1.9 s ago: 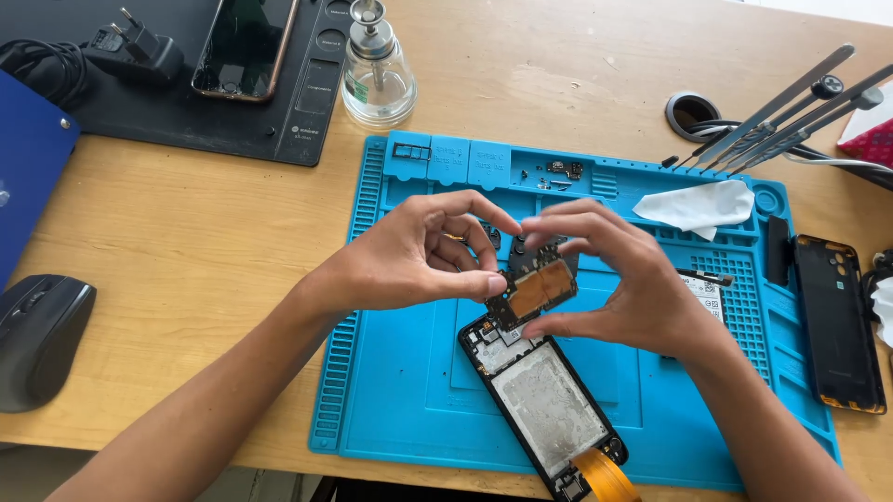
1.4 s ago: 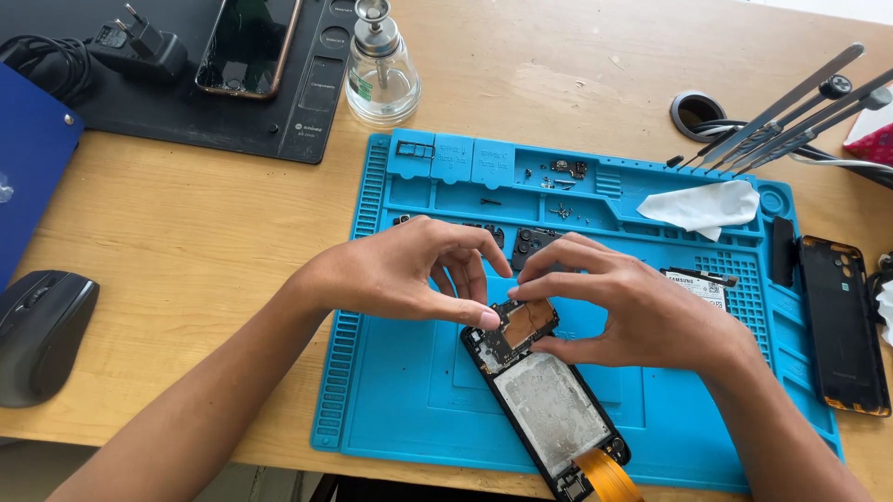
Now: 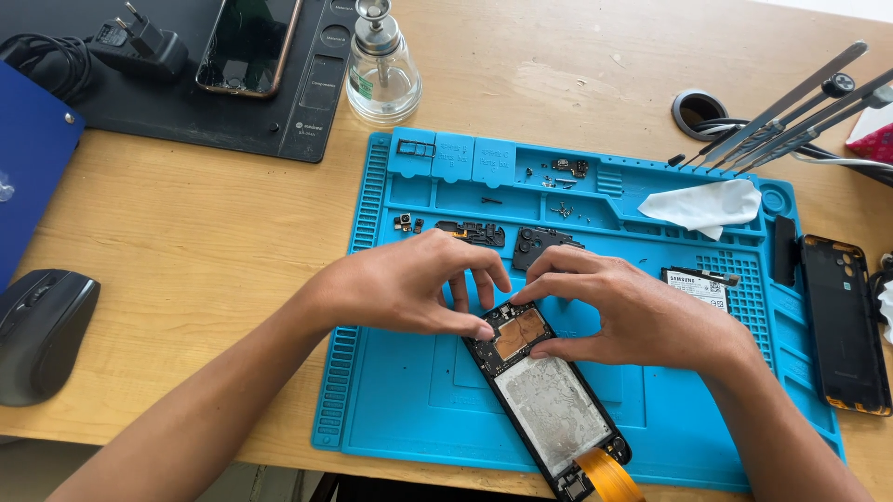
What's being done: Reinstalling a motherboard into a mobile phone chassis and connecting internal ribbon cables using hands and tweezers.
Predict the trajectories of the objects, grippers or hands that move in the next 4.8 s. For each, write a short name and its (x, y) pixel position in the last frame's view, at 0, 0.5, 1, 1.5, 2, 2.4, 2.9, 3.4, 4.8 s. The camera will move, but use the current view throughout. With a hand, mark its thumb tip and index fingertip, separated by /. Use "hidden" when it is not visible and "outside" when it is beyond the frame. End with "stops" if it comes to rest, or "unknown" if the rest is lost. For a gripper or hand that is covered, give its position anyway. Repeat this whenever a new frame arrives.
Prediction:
black motherboard with copper shield: (511, 335) (511, 332) (510, 333) (511, 334) (511, 334) (511, 334) (512, 333) (499, 289) (511, 336)
left hand: (490, 340)/(503, 306) (503, 368)/(508, 311) (507, 380)/(507, 311) (512, 381)/(497, 322) (514, 382)/(506, 314) (513, 375)/(505, 318) (508, 368)/(505, 319) (489, 288)/(516, 259) (508, 345)/(505, 323)
right hand: (532, 359)/(508, 309) (535, 359)/(518, 306) (540, 355)/(524, 308) (547, 346)/(539, 324) (547, 340)/(532, 313) (539, 346)/(516, 306) (541, 350)/(513, 307) (547, 330)/(537, 322) (564, 338)/(559, 343)

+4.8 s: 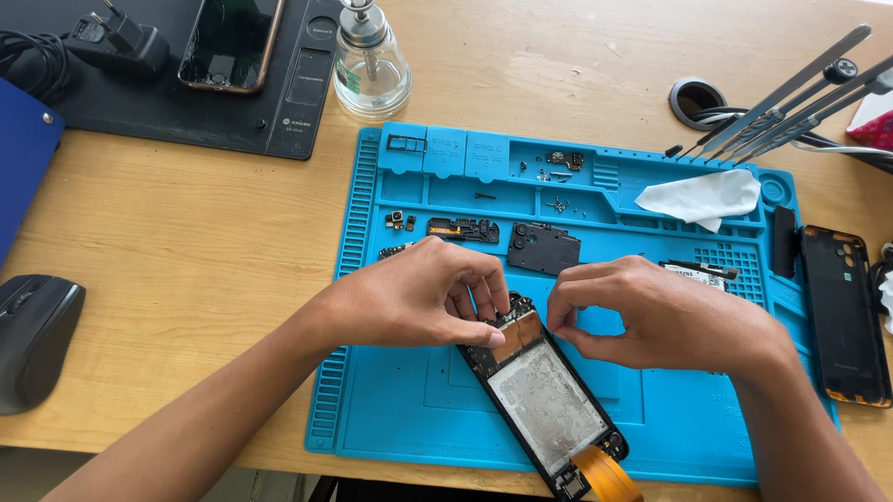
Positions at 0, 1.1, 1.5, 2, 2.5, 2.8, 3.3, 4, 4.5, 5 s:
left hand: (502, 345)/(499, 322) (493, 329)/(487, 330) (492, 328)/(490, 328) (496, 336)/(518, 322) (492, 363)/(519, 320) (494, 376)/(481, 320) (472, 348)/(486, 331) (455, 350)/(478, 339) (457, 336)/(465, 335) (462, 341)/(471, 335)
right hand: (559, 336)/(554, 341) (558, 336)/(552, 340) (557, 334)/(550, 339) (557, 336)/(551, 341) (553, 335)/(547, 338) (552, 334)/(537, 336) (545, 341)/(526, 330) (543, 341)/(527, 335) (527, 360)/(495, 314) (526, 353)/(498, 317)

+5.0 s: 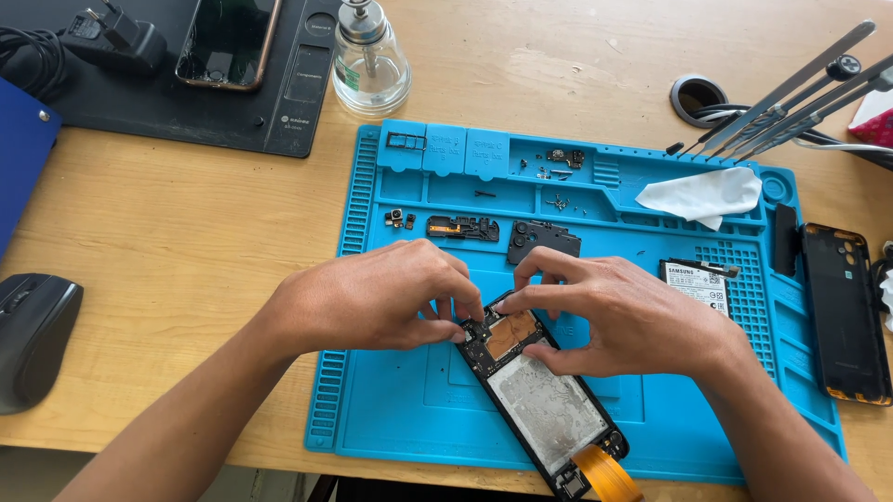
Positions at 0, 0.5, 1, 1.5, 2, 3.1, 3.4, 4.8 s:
black motherboard with copper shield: (502, 335) (503, 334) (509, 331) (517, 334) (538, 343) (531, 297) (536, 300) (545, 301)
open phone chassis with orange ribbon cable: (540, 397) (540, 397) (542, 398) (550, 402) (555, 410) (510, 355) (519, 359) (537, 359)
left hand: (461, 339)/(471, 333) (468, 340)/(481, 330) (503, 364)/(490, 311) (526, 389)/(511, 300) (531, 391)/(547, 304) (548, 303)/(537, 284) (553, 309)/(547, 282) (535, 323)/(563, 276)
right hand: (526, 351)/(498, 314) (528, 351)/(501, 309) (527, 337)/(520, 305) (540, 329)/(519, 298) (564, 338)/(551, 316) (572, 294)/(553, 312) (584, 286)/(556, 305) (547, 331)/(556, 286)

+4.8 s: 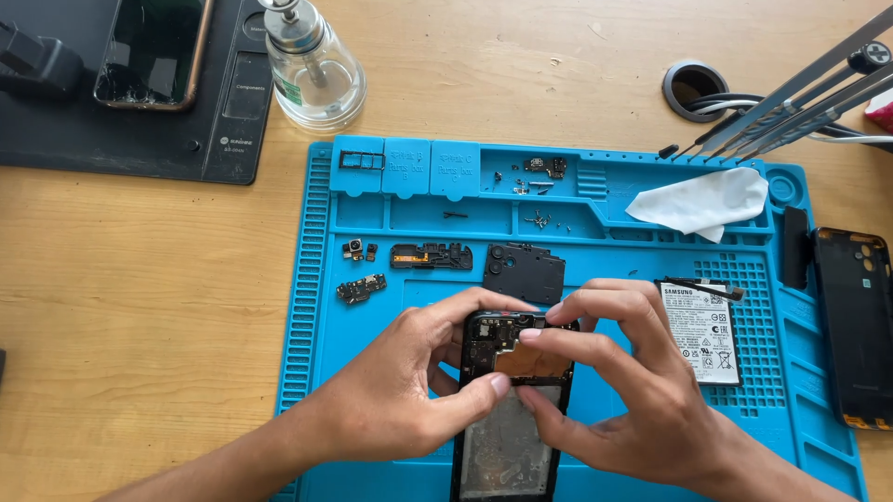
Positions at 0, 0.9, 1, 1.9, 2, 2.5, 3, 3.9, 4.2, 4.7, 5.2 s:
left hand: (506, 383)/(539, 320) (493, 393)/(547, 308) (489, 392)/(543, 299) (506, 391)/(546, 305) (515, 377)/(548, 307) (520, 366)/(552, 314) (525, 361)/(542, 325) (529, 370)/(525, 354) (522, 352)/(543, 345) (516, 354)/(535, 343) (518, 352)/(525, 363)
right hand: (523, 383)/(530, 337) (530, 374)/(541, 322) (529, 376)/(541, 314) (563, 335)/(540, 325) (560, 333)/(540, 326) (588, 340)/(558, 309) (569, 340)/(553, 322) (575, 339)/(550, 326) (573, 342)/(557, 332) (564, 352)/(543, 327) (561, 356)/(557, 343)

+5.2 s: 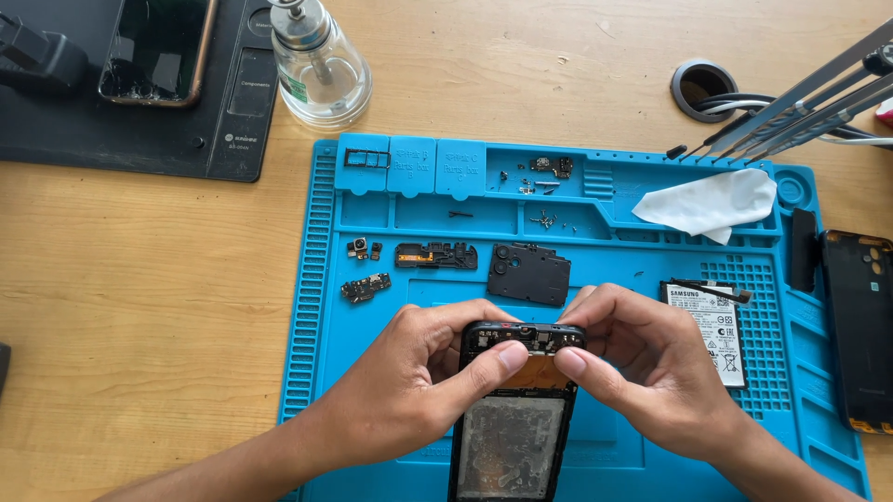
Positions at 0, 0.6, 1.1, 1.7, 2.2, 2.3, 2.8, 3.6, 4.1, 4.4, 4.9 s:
black motherboard with copper shield: (520, 361) (518, 358) (502, 352) (512, 363) (469, 326) (472, 330) (464, 347) (464, 354) (466, 355) (466, 357) (462, 363)
open phone chassis with orange ribbon cable: (512, 425) (511, 423) (502, 421) (508, 426) (519, 387) (517, 388) (516, 396) (514, 404) (515, 404) (515, 405) (511, 411)
left hand: (523, 352)/(530, 364) (533, 375)/(531, 359) (523, 366)/(495, 347) (533, 380)/(508, 363) (493, 331)/(494, 293) (499, 338)/(516, 309) (513, 349)/(515, 338) (507, 359)/(504, 351) (514, 365)/(510, 356) (510, 372)/(507, 356) (502, 371)/(506, 363)
right hand: (566, 356)/(562, 343) (565, 356)/(557, 335) (561, 375)/(544, 335) (559, 385)/(563, 365) (549, 370)/(545, 342) (549, 366)/(543, 342) (545, 379)/(537, 354) (539, 393)/(528, 357) (543, 394)/(534, 358) (541, 398)/(535, 361) (540, 407)/(532, 368)

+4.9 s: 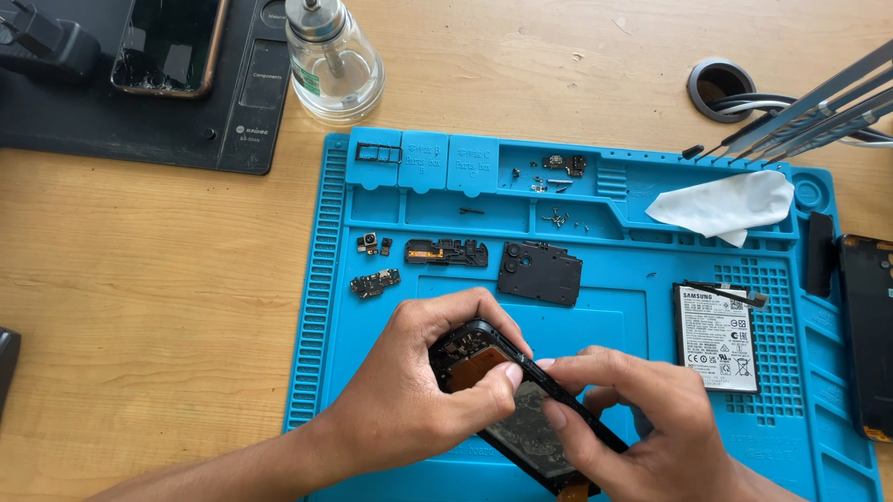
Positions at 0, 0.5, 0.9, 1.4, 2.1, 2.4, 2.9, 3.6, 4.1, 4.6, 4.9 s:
left hand: (516, 372)/(520, 364) (522, 377)/(528, 370) (536, 372)/(539, 363) (529, 373)/(533, 364) (524, 368)/(527, 360) (522, 368)/(526, 361) (525, 361)/(525, 356) (522, 366)/(526, 358) (524, 366)/(527, 361) stops
right hand: (551, 409)/(544, 369) (552, 411)/(548, 369) (556, 394)/(555, 372) (553, 397)/(553, 372) (544, 395)/(544, 370) (545, 393)/(545, 371) (545, 383)/(544, 367) (545, 391)/(543, 367) (543, 395)/(544, 370) stops

